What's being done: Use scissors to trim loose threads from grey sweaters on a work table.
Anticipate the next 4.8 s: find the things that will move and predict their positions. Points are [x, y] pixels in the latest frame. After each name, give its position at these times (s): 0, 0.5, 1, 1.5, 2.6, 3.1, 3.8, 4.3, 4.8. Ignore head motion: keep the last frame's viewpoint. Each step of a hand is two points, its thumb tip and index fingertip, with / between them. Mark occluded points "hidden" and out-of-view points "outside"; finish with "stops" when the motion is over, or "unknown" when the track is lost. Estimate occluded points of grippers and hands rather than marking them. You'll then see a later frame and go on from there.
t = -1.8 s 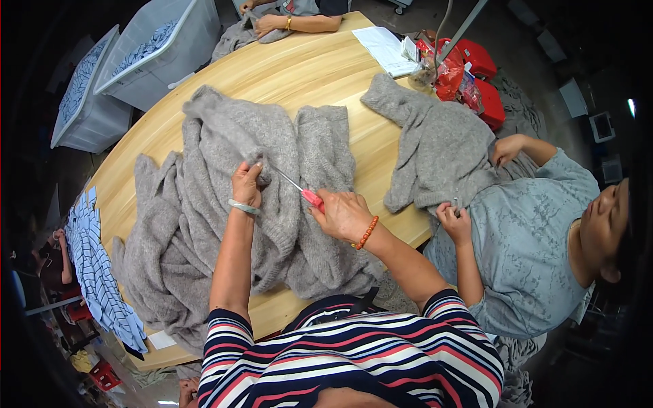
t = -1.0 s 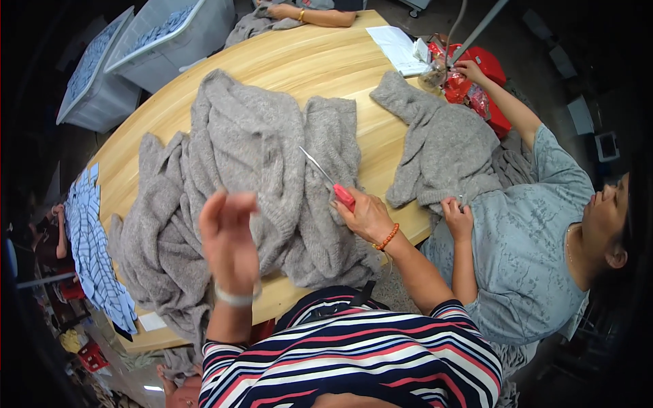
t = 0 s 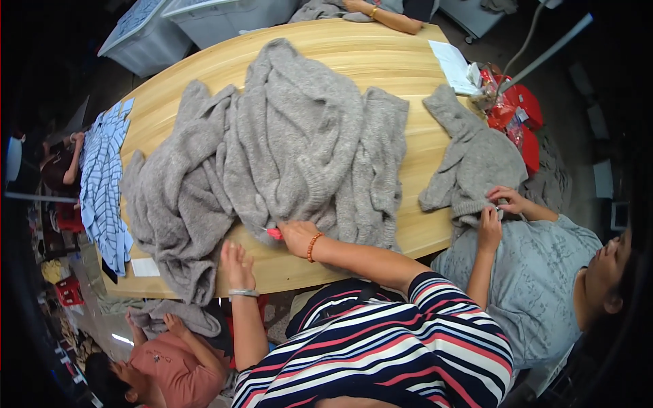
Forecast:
red-handled scissors: [273, 234] [404, 193] [401, 216] [404, 216] [431, 226] [401, 238] [384, 208] [381, 208] [403, 237]
grey knit sweater: [296, 143] [302, 137] [337, 141] [294, 153] [323, 173] [304, 174] stops
left hand: [231, 244]/[231, 240] [233, 81]/[234, 74] [332, 100]/[299, 76] [203, 161]/[211, 146] [282, 93]/[284, 82] [364, 193]/[368, 172] [356, 185]/[363, 164] [351, 166]/[350, 137] [366, 190]/[371, 172]
right hand: [289, 237]/[281, 228] [387, 224]/[383, 206] [394, 234]/[392, 221] [396, 232]/[395, 222] [418, 233]/[420, 227] [401, 250]/[407, 244] [386, 222]/[393, 219] [385, 224]/[393, 222] [403, 253]/[411, 248]

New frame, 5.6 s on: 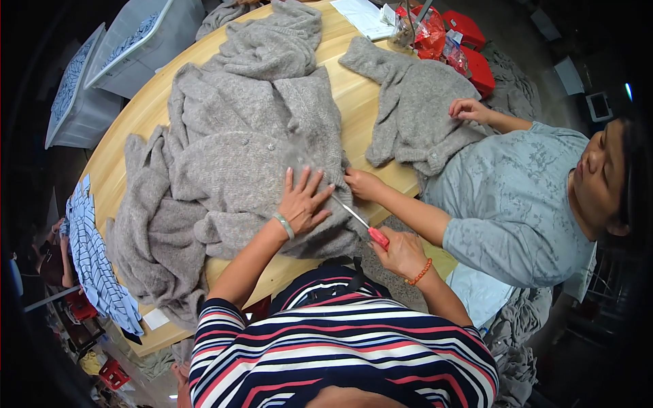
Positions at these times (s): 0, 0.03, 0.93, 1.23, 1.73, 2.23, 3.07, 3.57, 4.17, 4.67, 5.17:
red-handled scissors: [369, 228] [368, 232] [375, 246] [376, 249] [365, 238] [361, 237] [365, 242] [370, 234] [367, 244] [386, 227] [373, 224]
grey knit sweater: [245, 184] [246, 184] [261, 160] [243, 149] [212, 186] [211, 174] outside [445, 52] [475, 71] [407, 111] [407, 111]
grey knit sweater: [301, 112] [301, 112] [301, 112] [301, 112] [301, 112] [301, 112] [301, 112] [301, 112] [301, 112] [275, 140] [277, 133]
left hand: [324, 210]/[330, 183] [326, 212]/[331, 184] [271, 156]/[278, 143] [213, 135]/[222, 127] [227, 192]/[235, 179] [245, 187]/[251, 185] unknown
right hand: [372, 244]/[379, 238] [372, 246]/[379, 240] [380, 259]/[386, 253] [380, 261]/[386, 256] [371, 250]/[377, 244] [368, 246]/[373, 241] [371, 254]/[373, 244] [371, 248]/[371, 237] [369, 255]/[372, 247] [385, 240]/[386, 233] [377, 238]/[381, 231]

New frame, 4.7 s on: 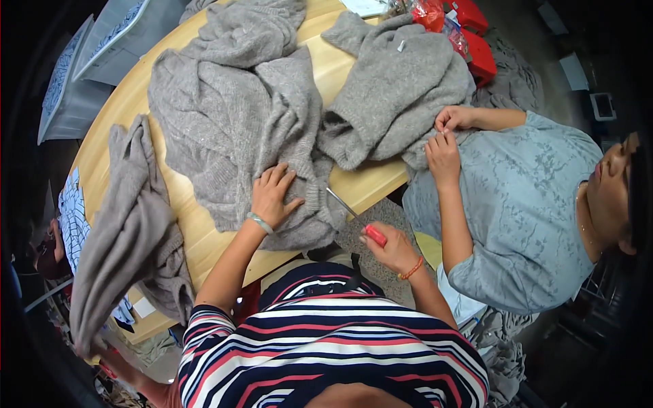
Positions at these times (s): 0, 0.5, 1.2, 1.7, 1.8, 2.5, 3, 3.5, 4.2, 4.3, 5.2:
red-handled scissors: [365, 226] [351, 222] [349, 222] [356, 211] [356, 212] [343, 225] [335, 230] [342, 221] [362, 211] [363, 209] [444, 127]
grey knit sweater: [250, 128] [255, 118] [251, 116] [249, 122] [250, 120] [249, 124] [249, 121] [249, 121] [254, 128] [262, 138] [277, 121]
left hand: [302, 197]/[295, 174] [303, 159]/[298, 151] [286, 163]/[278, 146] [227, 150]/[218, 118] [260, 183]/[275, 157] [284, 195]/[289, 187] [292, 186]/[283, 169] [310, 154]/[283, 141] [321, 171]/[320, 165] [348, 213]/[351, 203] [304, 215]/[278, 182]
right hand: [363, 241]/[366, 233] [354, 238]/[360, 230] [354, 236]/[361, 230] [357, 227]/[362, 218] [359, 228]/[363, 219] [349, 240]/[357, 237] [344, 242]/[354, 239] [348, 234]/[355, 228] [359, 226]/[363, 217] [360, 223]/[364, 213] [397, 140]/[406, 122]

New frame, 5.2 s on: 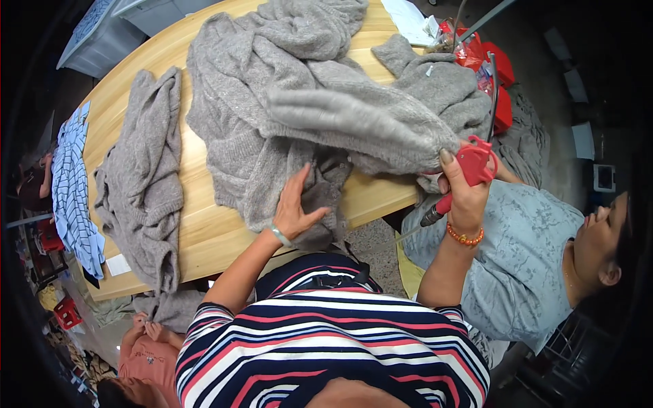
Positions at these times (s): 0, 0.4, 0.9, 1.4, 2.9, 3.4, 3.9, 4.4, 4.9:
red-handled scissors: [480, 155] [498, 166] [356, 193] [310, 183] [277, 150] [262, 130] [275, 135] [382, 197] [344, 215]
grey knit sweater: [326, 110] [327, 101] [290, 113] [285, 113] [279, 104] [278, 101] [276, 101] [305, 115] [318, 125]
left hand: [324, 205]/[307, 167] [267, 101]/[260, 98] [255, 140]/[252, 131] [254, 146]/[250, 142] [233, 119]/[228, 118] [229, 107]/[225, 108] [230, 115]/[226, 108] [286, 151]/[296, 141] [323, 192]/[352, 181]
right hand: [442, 156]/[450, 143] [460, 166]/[468, 151] [358, 207]/[360, 192] [314, 198]/[323, 190] [282, 163]/[291, 158] [269, 145]/[279, 139] [279, 149]/[288, 146] [377, 211]/[385, 211] [347, 232]/[352, 228]

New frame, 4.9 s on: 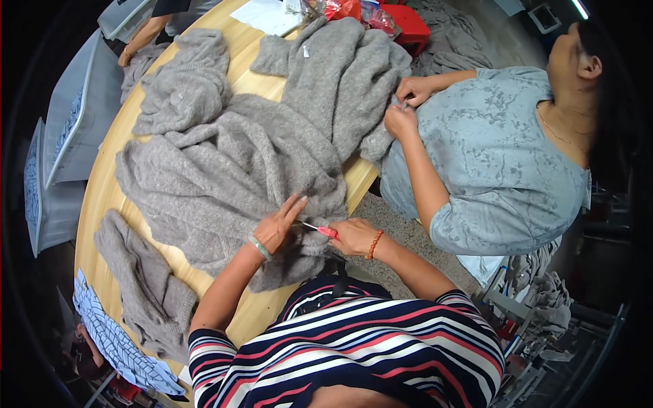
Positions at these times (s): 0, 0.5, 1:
red-handled scissors: [320, 230] [355, 215] [370, 219]
grey knit sweater: [245, 173] [243, 171] [234, 182]
left hand: [288, 224]/[304, 200] [260, 209]/[269, 203] [302, 194]/[300, 193]
right hand: [332, 243]/[336, 234] [359, 228]/[361, 222] [370, 234]/[375, 229]

